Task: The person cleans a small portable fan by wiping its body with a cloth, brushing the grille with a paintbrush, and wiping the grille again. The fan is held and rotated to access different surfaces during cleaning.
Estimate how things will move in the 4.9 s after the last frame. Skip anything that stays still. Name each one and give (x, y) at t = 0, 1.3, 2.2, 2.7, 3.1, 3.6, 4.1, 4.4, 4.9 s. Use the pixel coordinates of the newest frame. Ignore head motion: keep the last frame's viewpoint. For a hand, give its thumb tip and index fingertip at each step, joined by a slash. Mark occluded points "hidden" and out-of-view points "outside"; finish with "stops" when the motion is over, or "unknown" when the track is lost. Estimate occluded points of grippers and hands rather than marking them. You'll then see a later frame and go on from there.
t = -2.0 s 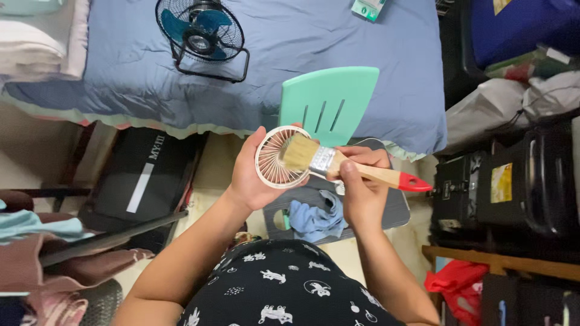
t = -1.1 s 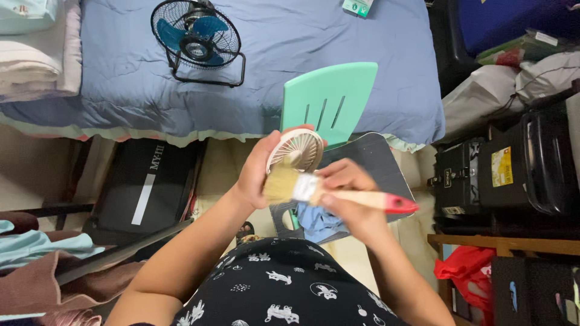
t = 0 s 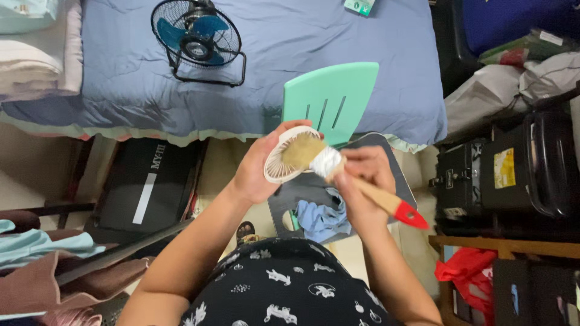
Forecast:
white round fan grille: (293, 155) (290, 144) (313, 146) (312, 156) (310, 158) (310, 156) (308, 149) (308, 149) (302, 153)
wooden paintbrush with red tip: (352, 180) (349, 175) (374, 183) (380, 199) (365, 198) (381, 178) (389, 169) (380, 171) (355, 193)
left hand: (273, 134)/(309, 125) (265, 124)/(298, 112) (285, 127)/(321, 136) (289, 137)/(328, 135) (289, 142)/(325, 144) (295, 147)/(330, 136) (290, 142)/(321, 122) (292, 141)/(320, 123) (282, 137)/(312, 140)
right hand: (333, 182)/(344, 177) (333, 170)/(339, 168) (357, 173)/(366, 169) (365, 186)/(376, 176) (355, 187)/(365, 180) (400, 169)/(386, 169) (383, 159)/(382, 166) (376, 163)/(373, 172) (352, 185)/(352, 188)

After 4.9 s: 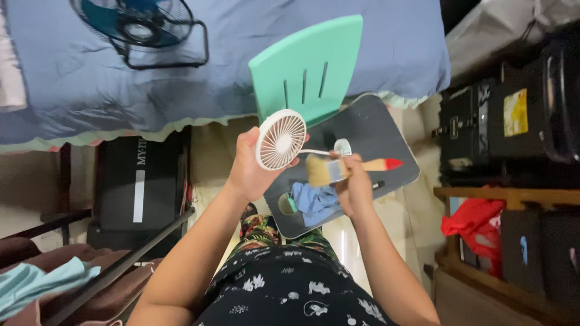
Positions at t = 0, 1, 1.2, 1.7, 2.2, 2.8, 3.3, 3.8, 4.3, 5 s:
white round fan grille: (281, 139) (301, 147) (307, 145) (374, 151) (400, 163) (397, 174) (390, 153) (389, 165) (412, 181) (412, 186)
wooden paintbrush with red tip: (352, 168) (335, 140) (335, 140) hidden hidden hidden hidden hidden hidden hidden
light blue cloth: (314, 201) (332, 186) (334, 183) (435, 127) (528, 204) (519, 184) (506, 222) (451, 202) (496, 237) (511, 243)
left hand: (253, 126)/(291, 121) (277, 129)/(313, 136) (285, 126)/(320, 135) (358, 138)/(386, 140) (384, 146)/(415, 143) (395, 162)/(421, 147) (368, 150)/(401, 144) (363, 153)/(405, 143) (391, 192)/(422, 148) (391, 210)/(422, 167)
right hand: (347, 160)/(347, 163) (349, 193)/(359, 193) (351, 187)/(352, 190) (379, 162)/(387, 152) (420, 193)/(424, 172) (418, 157)/(444, 125) (383, 182)/(407, 145) (392, 193)/(394, 176) (410, 190)/(416, 184) (426, 188)/(435, 190)

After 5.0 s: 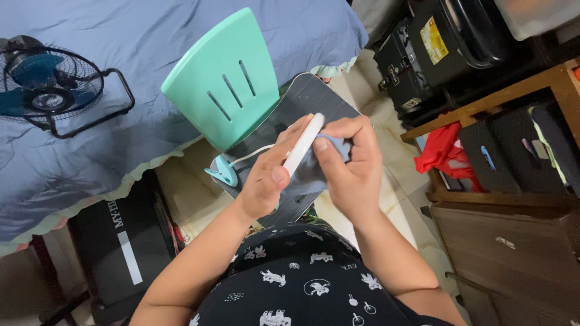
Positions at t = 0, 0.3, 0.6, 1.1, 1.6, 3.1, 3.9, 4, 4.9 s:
white round fan grille: (303, 147) (302, 146) (301, 146) (309, 141) (300, 141) (290, 140) (295, 149) (298, 147) (291, 146)
light blue cloth: (322, 158) (317, 158) (312, 161) (315, 167) (319, 146) (315, 154) (303, 174) (303, 173) (296, 172)
left hand: (283, 176)/(313, 127) (284, 175)/(315, 132) (278, 163)/(313, 121) (288, 163)/(319, 122) (277, 153)/(314, 118) (251, 147)/(298, 105) (275, 172)/(304, 122) (283, 172)/(304, 125) (262, 157)/(302, 121)
right hand: (320, 144)/(328, 142) (316, 148)/(328, 147) (303, 157)/(315, 152) (312, 149)/(324, 142) (314, 146)/(320, 141) (333, 144)/(328, 143) (310, 142)/(316, 138) (313, 140)/(326, 137) (293, 158)/(304, 142)

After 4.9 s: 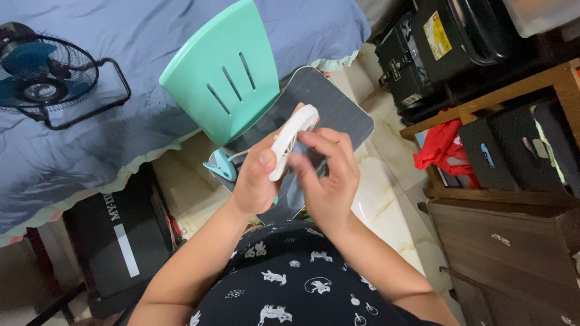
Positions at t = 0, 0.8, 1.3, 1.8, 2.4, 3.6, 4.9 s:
white round fan grille: (293, 141) (293, 137) (297, 151) (294, 149) (294, 146) (276, 143) (217, 151)
light blue cloth: (297, 168) (297, 176) (307, 162) (305, 156) (297, 169) (277, 183) (248, 186)
left hand: (263, 152)/(304, 116) (277, 160)/(303, 127) (263, 145)/(307, 120) (259, 155)/(308, 117) (260, 163)/(303, 115) (245, 158)/(285, 113) (174, 156)/(225, 120)
right hand: (294, 153)/(306, 137) (306, 139)/(316, 138) (306, 156)/(314, 153) (310, 150)/(321, 146) (301, 152)/(309, 149) (282, 138)/(289, 136) (239, 161)/(243, 161)

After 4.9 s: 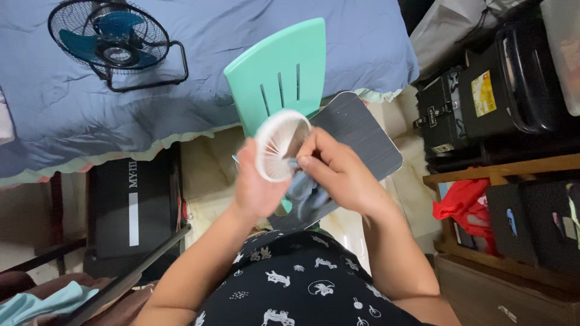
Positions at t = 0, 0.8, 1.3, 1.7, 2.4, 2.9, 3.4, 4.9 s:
light blue cloth: (304, 184) (285, 183) (286, 192) (292, 176) (288, 199) (282, 196) (285, 161) (285, 190)
left hand: (249, 138)/(294, 120) (260, 154)/(289, 125) (257, 143)/(288, 124) (249, 142)/(288, 125) (260, 146)/(287, 122) (267, 146)/(292, 126) (255, 138)/(288, 121) (265, 145)/(292, 128)
right hand: (302, 160)/(305, 160) (286, 145)/(294, 144) (283, 146)/(288, 143) (305, 130)/(308, 130) (288, 139)/(291, 136) (291, 130)/(297, 131) (288, 148)/(294, 141) (287, 139)/(296, 141)

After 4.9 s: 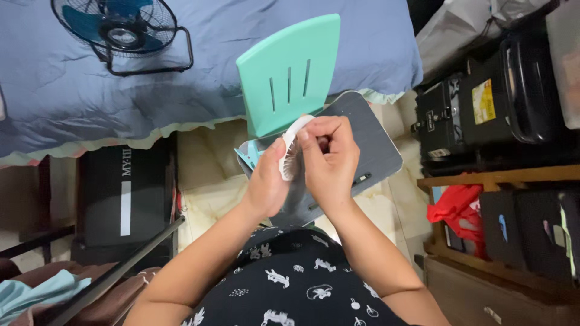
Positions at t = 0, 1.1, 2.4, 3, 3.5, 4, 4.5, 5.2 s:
white round fan grille: (293, 146) (291, 142) (287, 136) (292, 139) (297, 142) (296, 144) (291, 143) (280, 136)
light blue cloth: (297, 186) (300, 177) (288, 183) (292, 186) (293, 197) (295, 175) (290, 189) (289, 173)
left hand: (277, 139)/(304, 123) (259, 128)/(299, 117) (267, 132)/(294, 114) (271, 135)/(300, 123) (282, 144)/(309, 127) (281, 147)/(300, 121) (276, 144)/(297, 120) (246, 130)/(283, 104)
right hand: (301, 133)/(311, 136) (308, 154)/(322, 153) (287, 153)/(291, 141) (292, 148)/(299, 145) (303, 150)/(309, 148) (304, 148)/(311, 147) (295, 147)/(300, 146) (293, 164)/(297, 151)

